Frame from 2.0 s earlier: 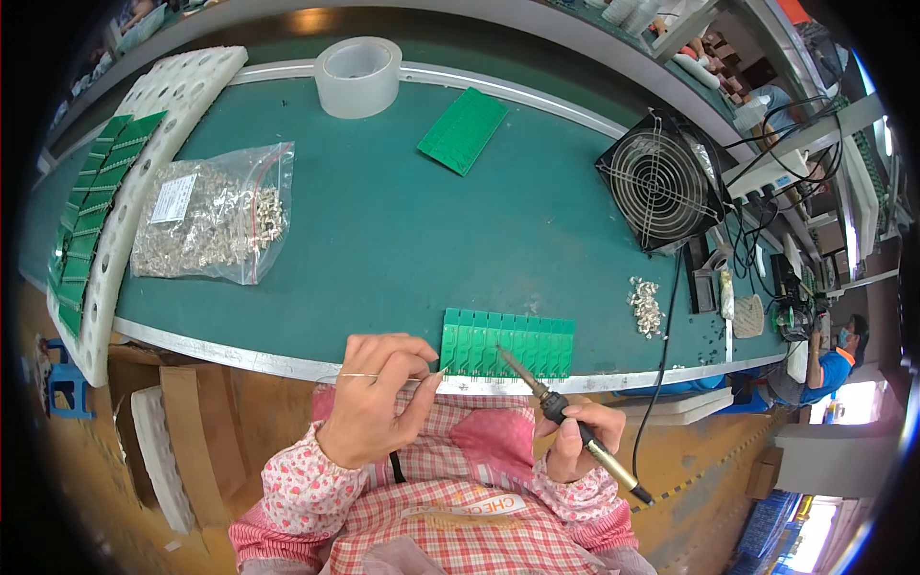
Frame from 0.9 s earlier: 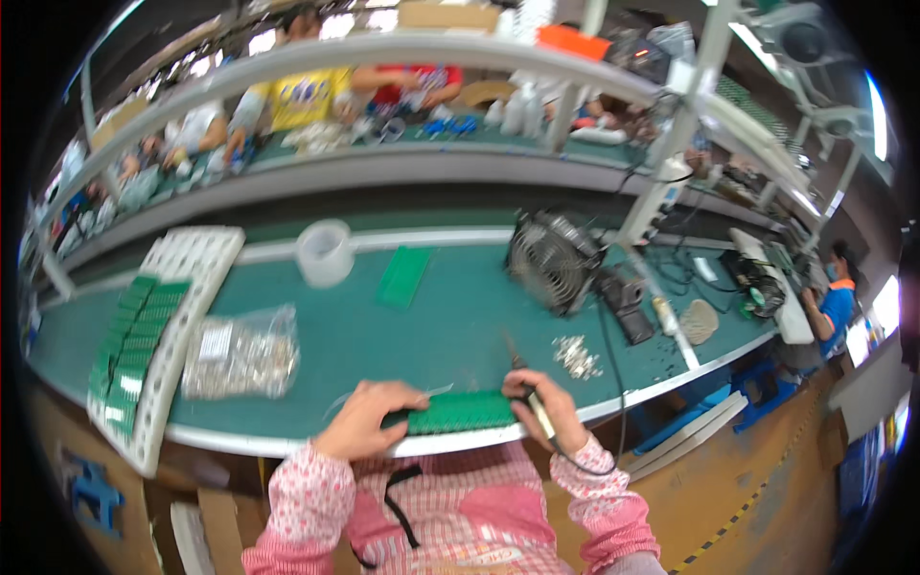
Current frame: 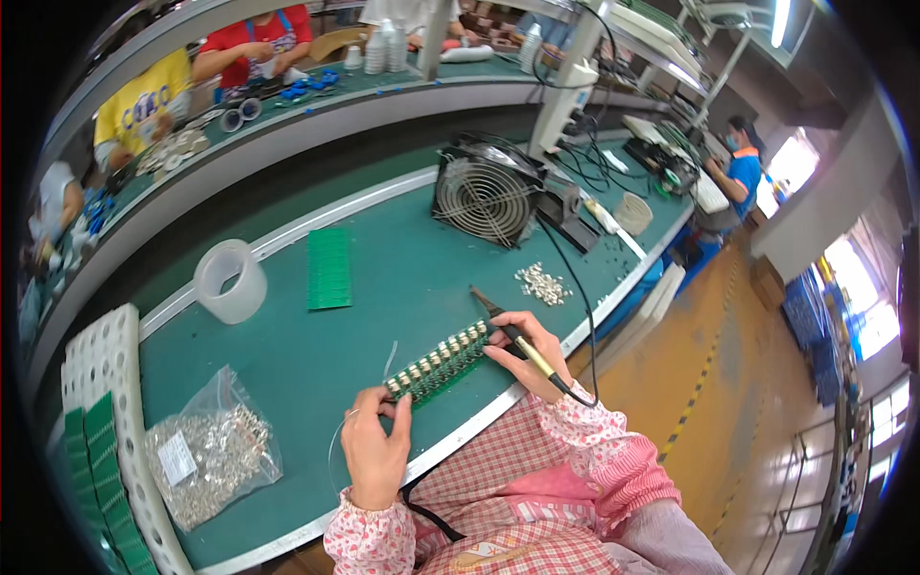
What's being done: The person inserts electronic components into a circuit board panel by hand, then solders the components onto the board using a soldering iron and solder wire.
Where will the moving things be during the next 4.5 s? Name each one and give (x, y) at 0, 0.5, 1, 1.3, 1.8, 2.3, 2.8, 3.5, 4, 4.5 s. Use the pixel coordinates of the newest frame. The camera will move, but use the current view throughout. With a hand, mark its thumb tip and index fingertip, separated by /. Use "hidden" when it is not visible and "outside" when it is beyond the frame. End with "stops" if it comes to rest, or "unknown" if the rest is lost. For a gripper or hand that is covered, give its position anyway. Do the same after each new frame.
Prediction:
green circuit board panel with connectors: (438, 364) (435, 363) (432, 367) (432, 367) (432, 367) (436, 365) (438, 367) (436, 371) (434, 353) (416, 366)
soldering iron: (516, 338) (517, 340) (525, 345) (521, 348) (605, 325) (617, 226) (591, 211) stops
solder wire: (354, 410) (361, 390) (359, 416) (358, 433) (356, 464) (377, 398) (387, 406) (355, 428) (358, 391) (367, 448)
left hand: (404, 400)/(391, 398) (391, 392)/(378, 391) (448, 465)/(442, 465) (436, 521)/(430, 528) (399, 447)/(398, 449) (431, 395)/(421, 372) (431, 398)/(426, 377) (412, 407)/(372, 386) (399, 369)/(384, 355) (414, 424)/(423, 409)
right hand: (487, 352)/(495, 321) (488, 356)/(495, 324) (494, 355)/(499, 329) (496, 357)/(498, 338) (588, 321)/(586, 308) (611, 213)/(604, 212) (536, 298)/(529, 282) (480, 351)/(478, 330) (484, 342)/(477, 324) (609, 212)/(593, 210)

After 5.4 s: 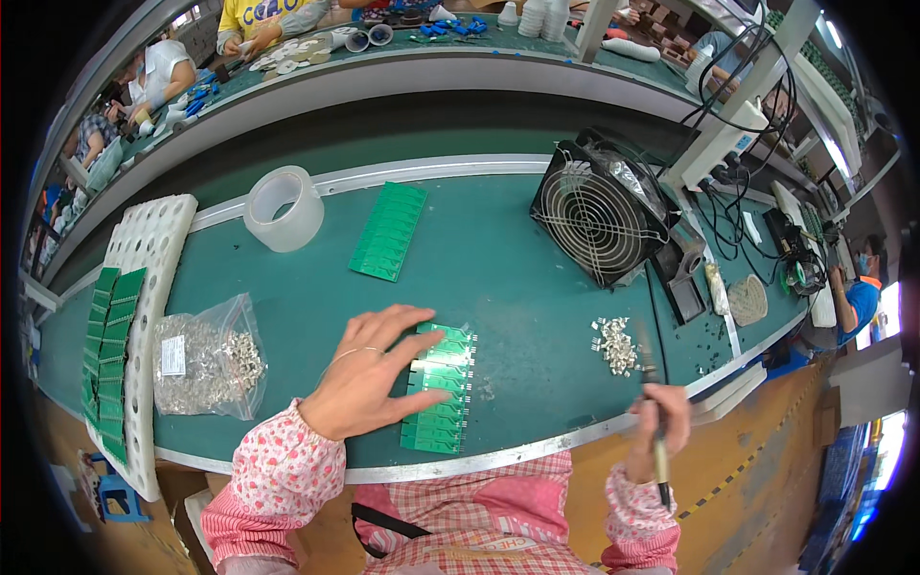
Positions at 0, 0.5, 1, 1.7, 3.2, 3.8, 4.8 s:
green circuit board panel with connectors: (440, 388) (450, 355) (446, 363) (454, 380) stops
soldering iron: (654, 414) (597, 398) (497, 362) (506, 367) (521, 353) stops
solder wire: (362, 349) (446, 335) (353, 352) (367, 312) (365, 318) (366, 317) (372, 317)
left hand: (438, 396)/(434, 331) (473, 372)/(505, 354) (399, 350)/(407, 357) (421, 329)/(415, 341) (419, 343)/(400, 356) (426, 340)/(407, 352) (429, 341)/(412, 351)
right hand: (641, 401)/(649, 385) (571, 397)/(579, 376) (475, 388)/(485, 332) (482, 400)/(494, 344) (526, 345)/(539, 345) (523, 354)/(534, 351) (524, 352)/(532, 349)

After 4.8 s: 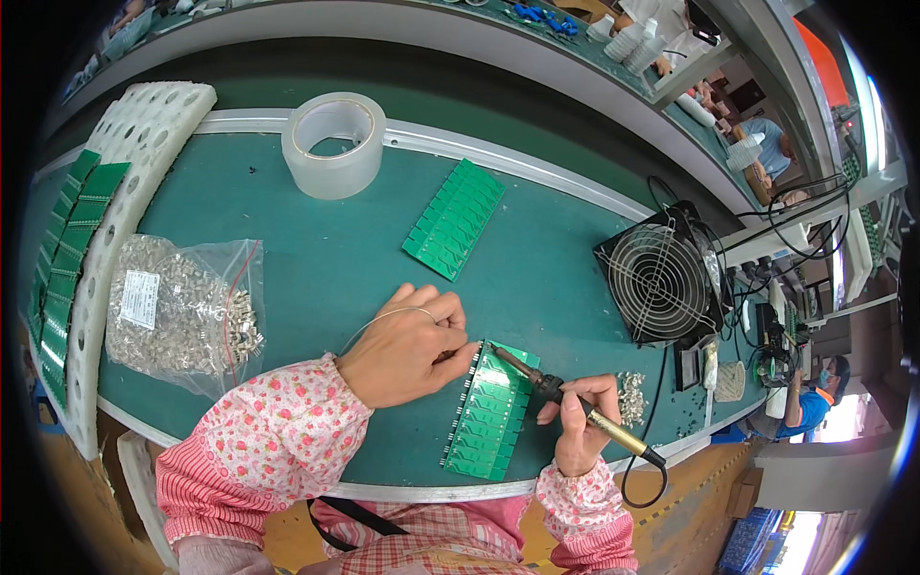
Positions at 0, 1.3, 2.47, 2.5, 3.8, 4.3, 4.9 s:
soldering iron: (571, 401) (568, 416) (562, 414) (562, 413) (563, 427) stops
solder wire: (407, 309) (402, 325) (407, 321) (406, 320) (402, 334) stops
left hand: (469, 355)/(444, 360) (462, 368)/(438, 372) (468, 365)/(444, 367) (468, 364)/(443, 367) (459, 383)/(440, 382) stops
right hand: (566, 392)/(569, 388) (562, 403)/(565, 401) (553, 406)/(560, 399) (553, 406)/(560, 399) (555, 415)/(559, 411) (559, 417)/(562, 410) (550, 419)/(556, 411)

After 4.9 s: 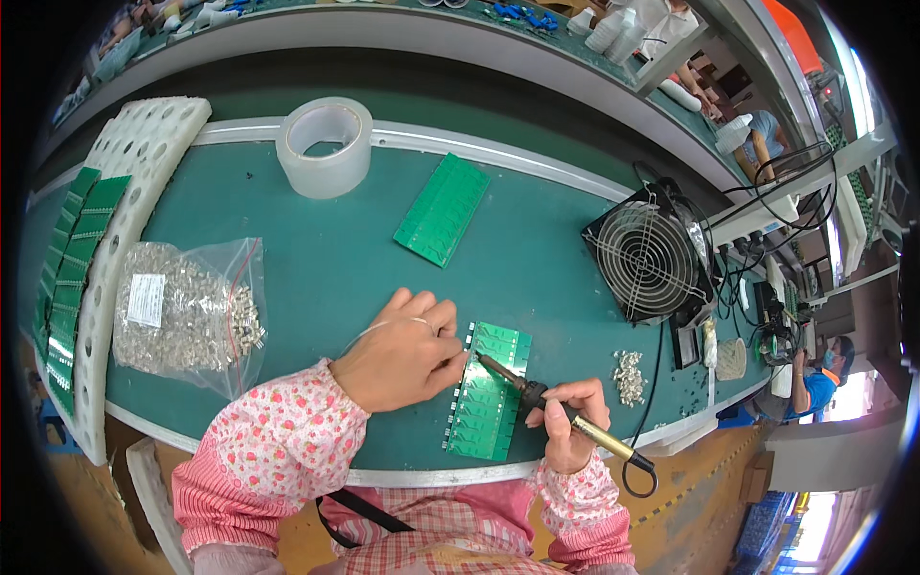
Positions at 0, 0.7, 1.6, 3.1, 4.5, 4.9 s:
soldering iron: (558, 408) (517, 435) (566, 404) (561, 414) stops
solder wire: (402, 319) (388, 433) (367, 318) (373, 322) stops
left hand: (459, 363)/(438, 363) (453, 459)/(436, 451) (434, 375)/(404, 378) (444, 373)/(418, 374) (441, 384)/(423, 381) (445, 384)/(422, 382)
right hand: (547, 399)/(553, 391) (505, 458)/(493, 445) (568, 393)/(567, 392) (557, 403)/(561, 398) (557, 416)/(560, 411) (562, 412)/(565, 407)

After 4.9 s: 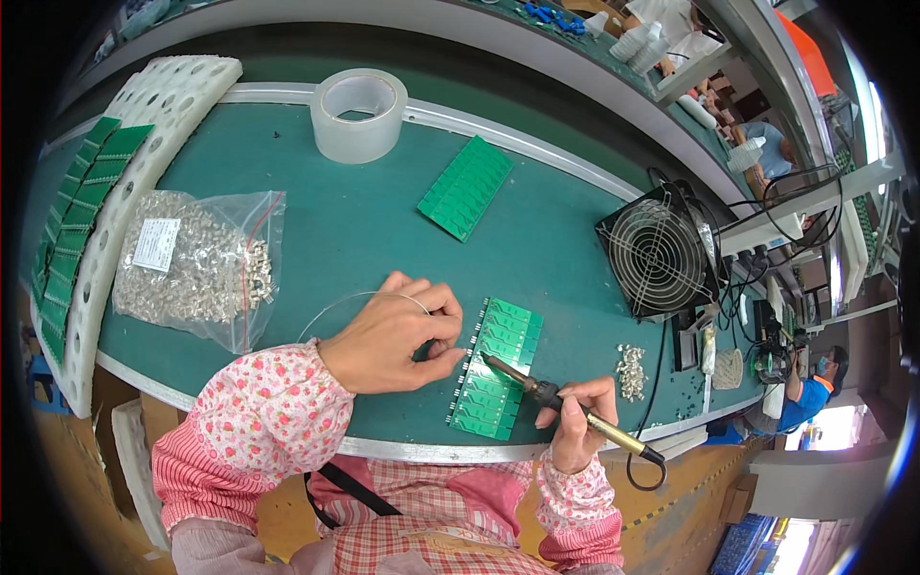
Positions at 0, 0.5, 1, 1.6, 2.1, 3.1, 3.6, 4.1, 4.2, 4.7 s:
soldering iron: (566, 405) (564, 407) (569, 424) (561, 423) (560, 426) (573, 422) (561, 432) stops
left hand: (453, 358)/(431, 354) (459, 358)/(432, 355) (453, 365)/(428, 361) (453, 369)/(436, 364) (453, 371)/(437, 363) (456, 365)/(439, 360) (454, 381)/(437, 373) unknown
right hand: (566, 397)/(570, 393) (561, 399)/(563, 394) (570, 416)/(572, 409) (557, 414)/(562, 410) (558, 418)/(564, 412) (574, 417)/(574, 409) (560, 425)/(565, 417) stops

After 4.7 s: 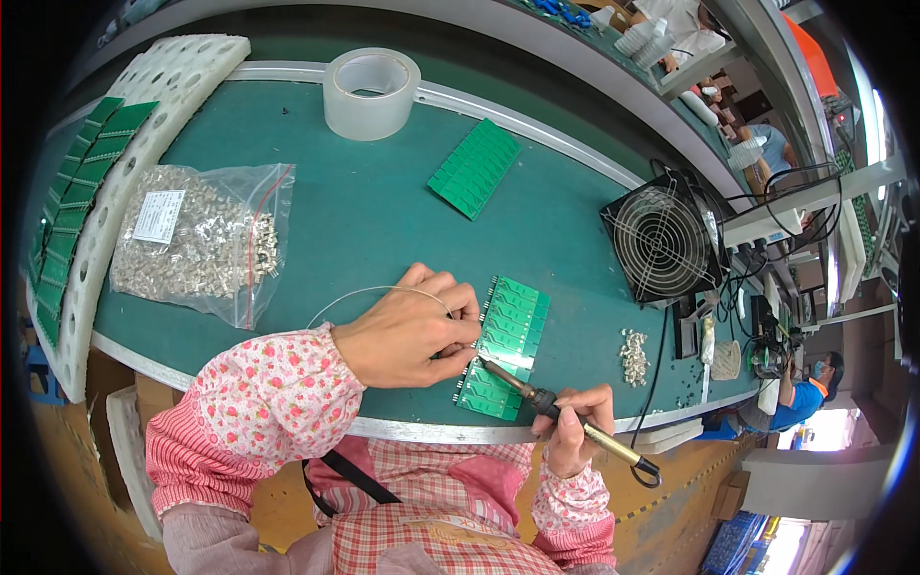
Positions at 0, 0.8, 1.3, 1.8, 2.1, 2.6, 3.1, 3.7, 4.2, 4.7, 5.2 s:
soldering iron: (563, 414) (569, 415) (562, 411) (560, 410) (543, 416) (523, 399) (581, 414) (559, 413) stops
solder wire: (402, 287) (398, 265) (400, 284) (401, 286) (385, 363) (357, 404) (362, 333) stops
left hand: (463, 359)/(453, 350) (459, 335)/(446, 326) (454, 356)/(447, 349) (455, 353)/(450, 345) (469, 408)/(471, 398) (409, 405)/(395, 409) (451, 356)/(428, 371) (449, 366)/(429, 378) (453, 363)/(434, 372) (454, 362)/(439, 370) (456, 363)/(445, 364)
right hand: (562, 407)/(566, 401) (557, 414)/(561, 400) (563, 403)/(561, 395) (563, 407)/(564, 397) (514, 423)/(521, 411) (480, 413)/(503, 389) (570, 405)/(575, 392) (561, 403)/(560, 398) (551, 411)/(555, 403) (561, 408)/(562, 400) (554, 405)/(554, 399)

